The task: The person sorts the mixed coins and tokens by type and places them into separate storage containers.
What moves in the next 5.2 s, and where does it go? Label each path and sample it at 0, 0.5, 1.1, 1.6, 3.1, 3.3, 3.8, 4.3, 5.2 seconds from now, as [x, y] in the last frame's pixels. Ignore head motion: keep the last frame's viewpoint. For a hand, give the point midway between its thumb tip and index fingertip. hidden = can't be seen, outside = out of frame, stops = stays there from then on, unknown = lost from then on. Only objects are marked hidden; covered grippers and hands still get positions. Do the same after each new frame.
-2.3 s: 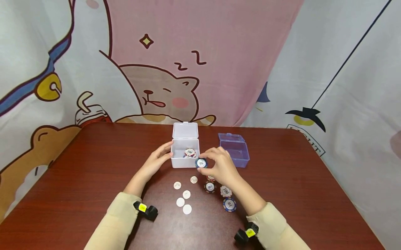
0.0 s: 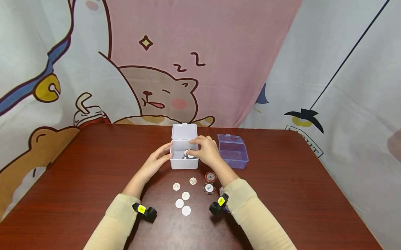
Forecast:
black poker chip: [209, 188] [209, 188] [209, 188] [209, 188] [209, 189] [209, 189] [209, 189] [209, 189] [207, 178]
right hand: [192, 148] [193, 149] [200, 160] [204, 173] [211, 190] [211, 190] [212, 192] [211, 190] [208, 180]

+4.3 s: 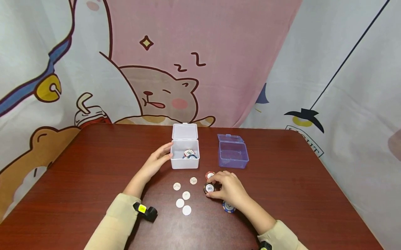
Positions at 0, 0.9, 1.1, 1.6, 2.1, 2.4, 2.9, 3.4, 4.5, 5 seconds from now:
black poker chip: [209, 188] [207, 178] [206, 175] [201, 165] [198, 156] [196, 152] [192, 147] [191, 147] [192, 154] [192, 154]
right hand: [212, 190] [209, 180] [207, 177] [203, 167] [200, 158] [198, 153] [195, 147] [193, 147] [195, 147] [200, 152]

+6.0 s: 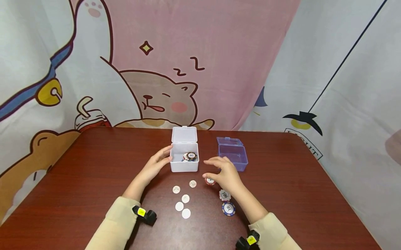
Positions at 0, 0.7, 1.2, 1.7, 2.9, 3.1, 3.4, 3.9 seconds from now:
red poker chip: [210, 181] [210, 180] [210, 180] [210, 180] [210, 178] [209, 175] [206, 170] [201, 161]
right hand: [208, 169] [212, 179] [213, 181] [212, 181] [210, 178] [209, 176] [207, 171] [202, 162]

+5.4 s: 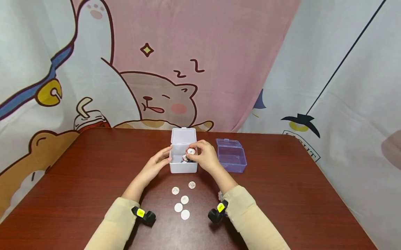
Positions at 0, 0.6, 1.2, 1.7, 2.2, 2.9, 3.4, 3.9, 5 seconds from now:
right hand: [192, 152] [191, 152] [193, 151] [200, 157] [209, 165] [221, 175] [229, 182] [236, 187] [236, 192]

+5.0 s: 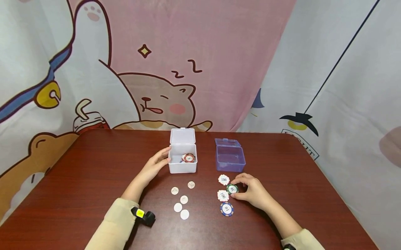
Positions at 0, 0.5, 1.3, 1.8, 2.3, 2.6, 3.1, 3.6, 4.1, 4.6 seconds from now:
green poker chip: [232, 189] [232, 188] [222, 181] [209, 175] [203, 168] [200, 164] [195, 156] [191, 152] [188, 151] [187, 151]
right hand: [235, 191] [235, 190] [225, 184] [212, 177] [206, 170] [203, 165] [198, 158] [195, 153] [192, 152] [191, 152]

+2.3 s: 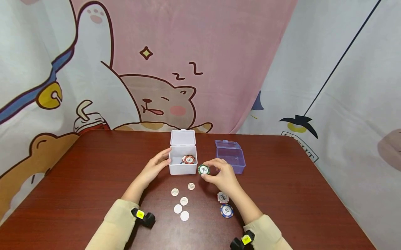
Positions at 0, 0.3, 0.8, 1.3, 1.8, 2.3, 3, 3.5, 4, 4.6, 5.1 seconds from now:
green poker chip: [204, 169] [200, 165] [195, 158] [192, 154] [188, 152] [187, 152] [186, 158] stops
right hand: [207, 171] [203, 167] [199, 159] [195, 155] [192, 153] [191, 154] [193, 154] [201, 159] [208, 168] [219, 176] [225, 180]

